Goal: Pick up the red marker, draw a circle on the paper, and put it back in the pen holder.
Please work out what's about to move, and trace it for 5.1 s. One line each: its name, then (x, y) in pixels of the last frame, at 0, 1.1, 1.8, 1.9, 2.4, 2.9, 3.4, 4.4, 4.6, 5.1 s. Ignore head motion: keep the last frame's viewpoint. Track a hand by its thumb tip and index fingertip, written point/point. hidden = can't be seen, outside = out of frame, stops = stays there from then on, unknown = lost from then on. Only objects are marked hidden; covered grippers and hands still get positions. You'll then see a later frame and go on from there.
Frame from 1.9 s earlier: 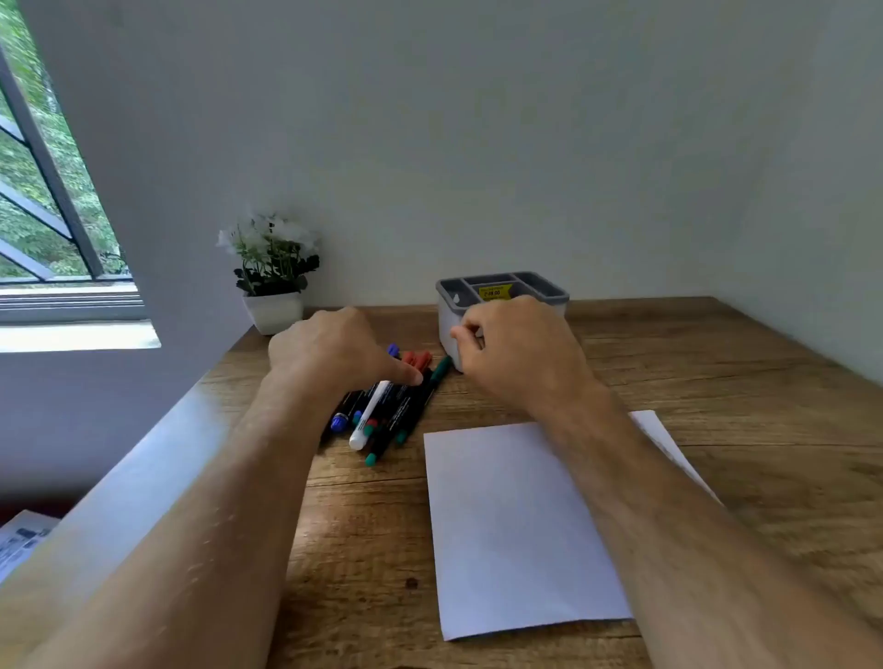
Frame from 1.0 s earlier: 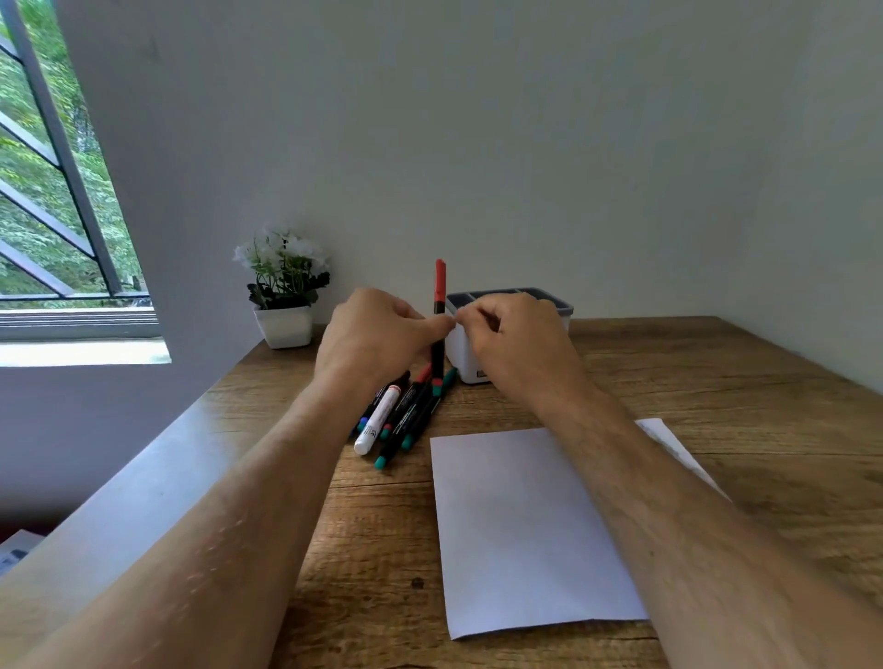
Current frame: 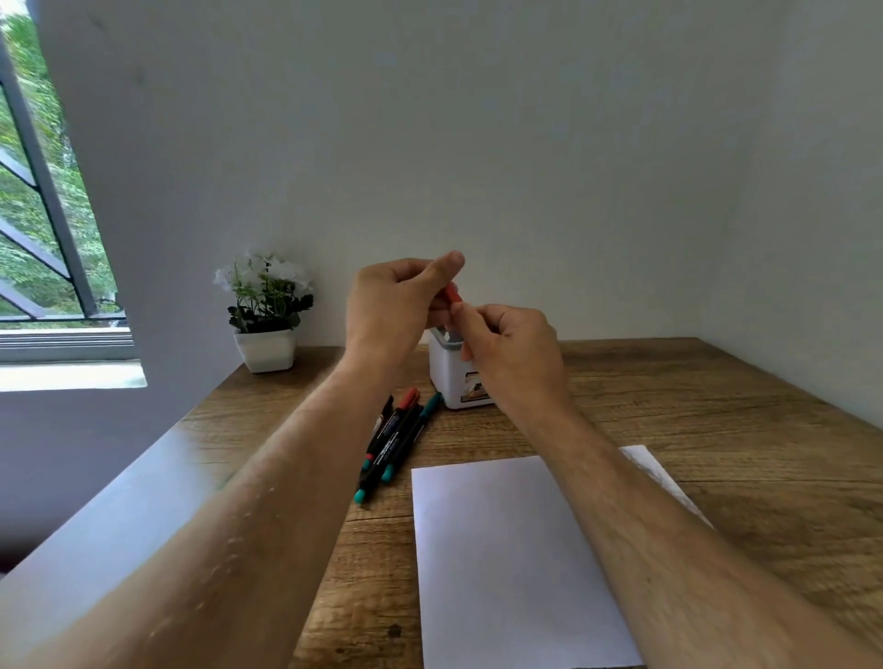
red marker: (466, 320) (503, 318) (516, 365) (534, 386) (519, 397) (478, 401) (472, 405) (473, 408) (477, 405) (548, 361)
white sheet of paper: (541, 560) (541, 560) (554, 534) (552, 531) (549, 524) stops
left hand: (457, 258)/(456, 284) (454, 360)/(443, 371) (481, 475)/(457, 458) (468, 462)/(456, 451) (436, 454)/(441, 440) (425, 454)/(432, 436) (426, 454)/(435, 437) (424, 443)/(436, 438) (428, 453)/(434, 440) (441, 413)/(467, 413)
right hand: (457, 302)/(447, 324) (500, 301)/(499, 283) (499, 364)/(499, 349) (497, 357)/(493, 369) (448, 418)/(446, 419) (421, 434)/(443, 444) (416, 441)/(439, 450) (414, 442)/(440, 453) (421, 437)/(450, 448) (483, 368)/(498, 380)

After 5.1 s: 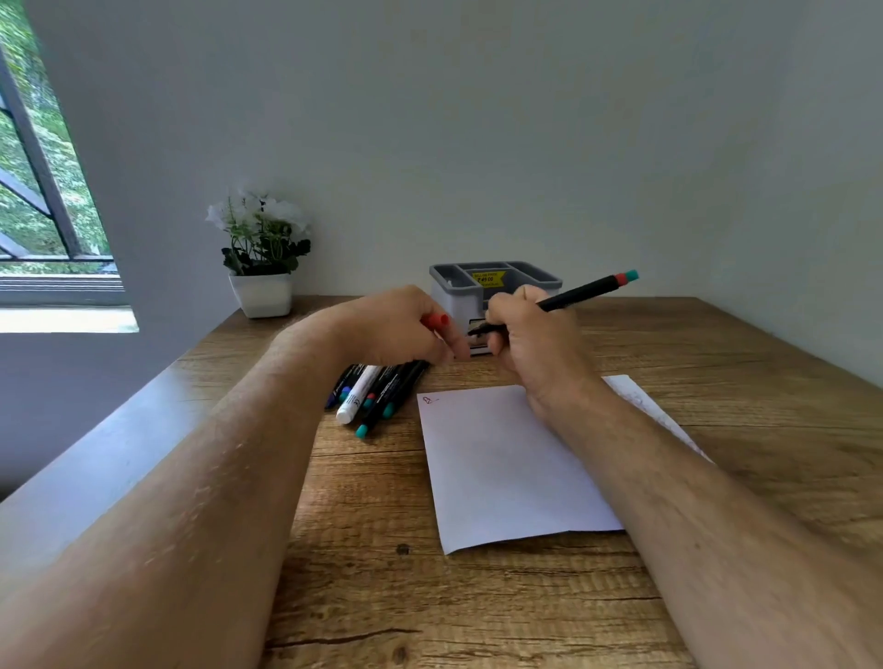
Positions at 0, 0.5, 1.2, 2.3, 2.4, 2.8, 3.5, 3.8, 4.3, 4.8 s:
red marker: (557, 302) (556, 288) (523, 281) (463, 284) (463, 276) (445, 220) (448, 263) (442, 253) stops
left hand: (446, 356)/(472, 357) (446, 297)/(458, 306) (466, 309)/(465, 318) (439, 263)/(429, 230) (446, 261)/(430, 220) (434, 203)/(394, 164) (471, 239)/(425, 215) (490, 283)/(459, 285) (476, 283)/(453, 272) (440, 319)/(421, 315)
right hand: (490, 310)/(506, 321) (503, 284)/(498, 283) (485, 293)/(481, 286) (474, 289)/(478, 299) (473, 289)/(476, 298) (511, 293)/(510, 280) (500, 303)/(506, 275) (511, 303)/(518, 276) (506, 310)/(512, 282) (487, 282)/(484, 269)

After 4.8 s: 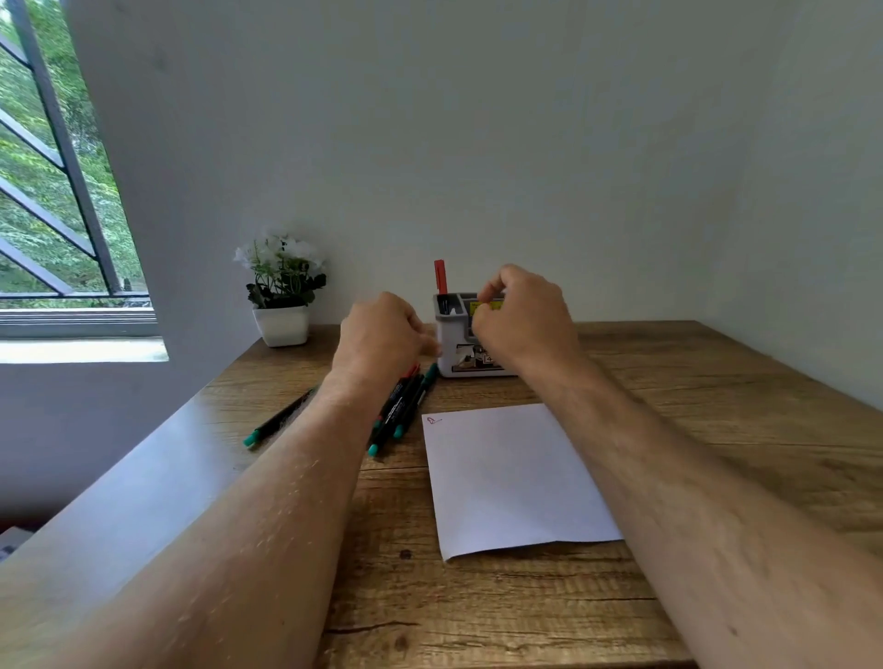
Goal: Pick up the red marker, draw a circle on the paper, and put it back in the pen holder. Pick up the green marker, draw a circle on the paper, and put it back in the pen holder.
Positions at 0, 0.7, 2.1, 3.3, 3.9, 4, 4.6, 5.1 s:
green marker: (417, 400) (416, 409) (466, 309) (501, 276) (480, 339) (476, 362) (515, 340) (525, 346)
left hand: (443, 346)/(425, 342) (451, 378)/(419, 355) (434, 263)/(434, 279) (419, 258)/(428, 248) (455, 317)/(440, 339) (463, 372)/(455, 373) (470, 433)/(464, 414) (458, 420)/(457, 411)
right hand: (484, 312)/(481, 300) (468, 322)/(467, 309) (454, 297)/(452, 287) (506, 265)/(486, 284) (499, 339)/(476, 320) (496, 347)/(479, 320) (476, 313)/(477, 336) (471, 356)/(471, 368)

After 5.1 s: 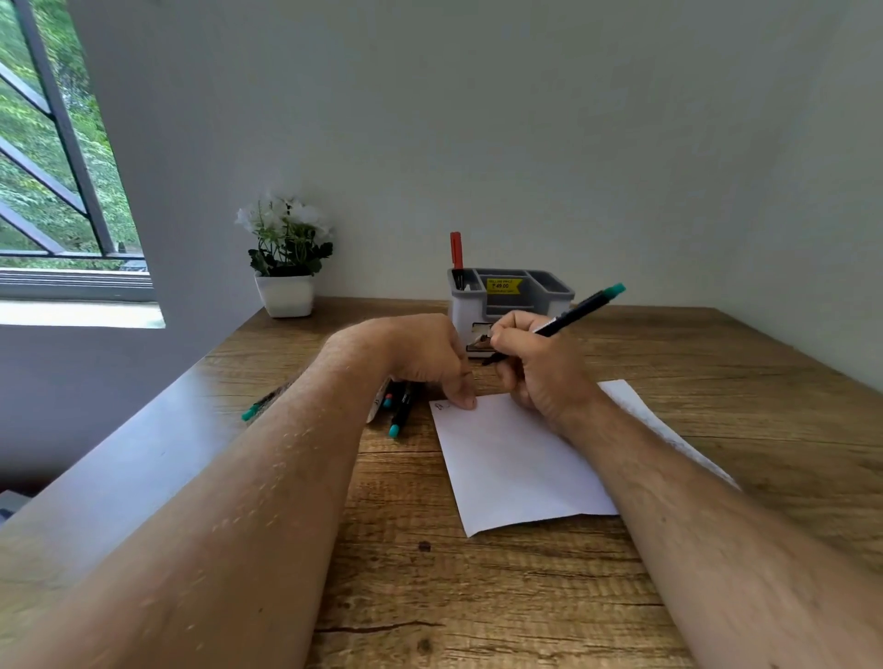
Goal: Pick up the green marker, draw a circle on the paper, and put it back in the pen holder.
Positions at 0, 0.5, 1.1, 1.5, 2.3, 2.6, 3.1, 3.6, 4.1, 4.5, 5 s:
green marker: (553, 327) (507, 342) (502, 346) (503, 345) (504, 345) (506, 340) (554, 300) (559, 291) (544, 287) (528, 282) (498, 287)
left hand: (474, 402)/(473, 393) (450, 386)/(462, 376) (446, 393)/(464, 381) (445, 393)/(465, 379) (440, 395)/(460, 384) (440, 396)/(458, 387) (473, 318)/(481, 323) (444, 282)/(462, 256) (451, 269)/(454, 244) (460, 260)/(447, 246) (435, 253)/(424, 259)
right hand: (491, 336)/(491, 348) (457, 374)/(473, 382) (451, 375)/(471, 382) (452, 372)/(469, 381) (452, 375)/(477, 381) (454, 370)/(477, 376) (487, 310)/(509, 323) (520, 281)/(510, 282) (516, 273)/(513, 284) (505, 278)/(506, 268) (496, 291)/(498, 293)

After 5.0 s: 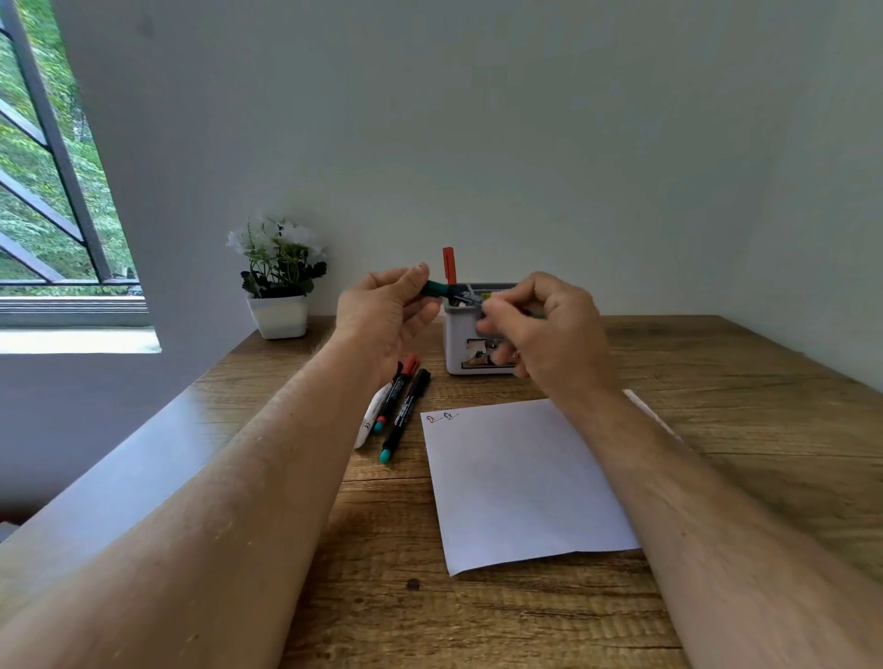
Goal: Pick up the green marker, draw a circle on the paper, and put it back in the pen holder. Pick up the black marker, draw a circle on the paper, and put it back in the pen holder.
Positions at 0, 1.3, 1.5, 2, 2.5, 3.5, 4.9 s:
green marker: (490, 302) (512, 219) (533, 242) (537, 257) (540, 271) stops
black marker: (404, 414) (404, 414) (404, 414) (404, 414) (404, 414) (404, 422) (476, 322)
left hand: (425, 269)/(414, 276) (520, 211)/(478, 156) (545, 234)/(516, 183) (529, 267)/(529, 228) (476, 251)/(473, 235) (439, 381)/(408, 357) (450, 255)/(450, 252)
right hand: (488, 307)/(490, 309) (524, 344)/(528, 347) (524, 347)/(526, 351) (521, 339)/(521, 354) (511, 344)/(517, 345) (495, 338)/(500, 345) (461, 301)/(470, 305)

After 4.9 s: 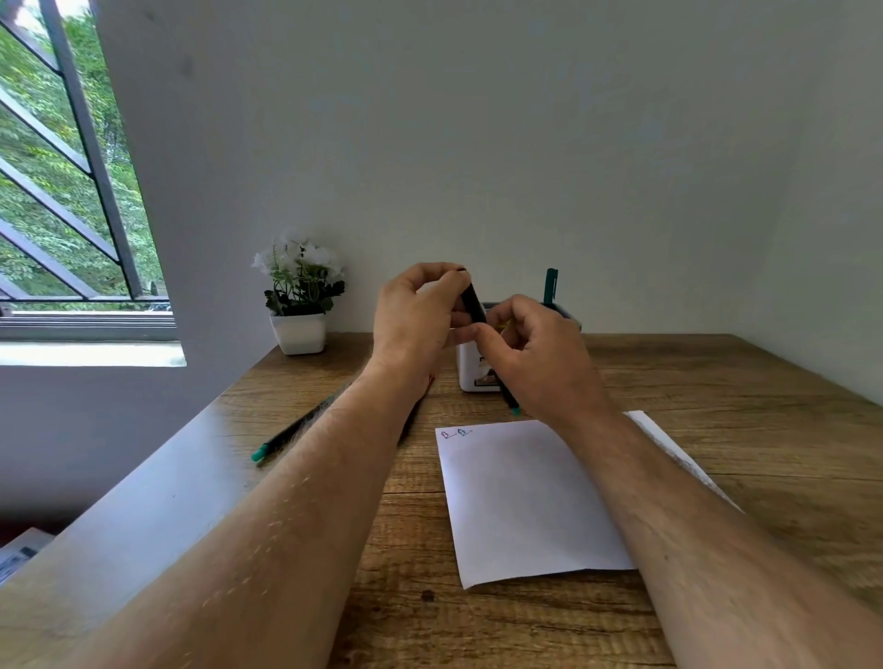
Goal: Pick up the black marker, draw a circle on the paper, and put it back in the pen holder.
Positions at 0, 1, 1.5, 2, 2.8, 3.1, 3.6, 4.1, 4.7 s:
black marker: (488, 342) (510, 314) (523, 306) (529, 306) (544, 359) (536, 370) (517, 376) stops
left hand: (463, 278)/(464, 275) (472, 267)/(475, 283) (445, 265)/(461, 267) (440, 286)/(451, 311) (478, 455)/(475, 423) (463, 415)/(460, 408) (456, 417)/(452, 402) stops
right hand: (474, 322)/(483, 325) (492, 299)/(509, 344) (511, 292)/(508, 327) (526, 298)/(520, 277) (501, 346)/(486, 373) (479, 388)/(475, 395) (460, 403)/(482, 417) stops

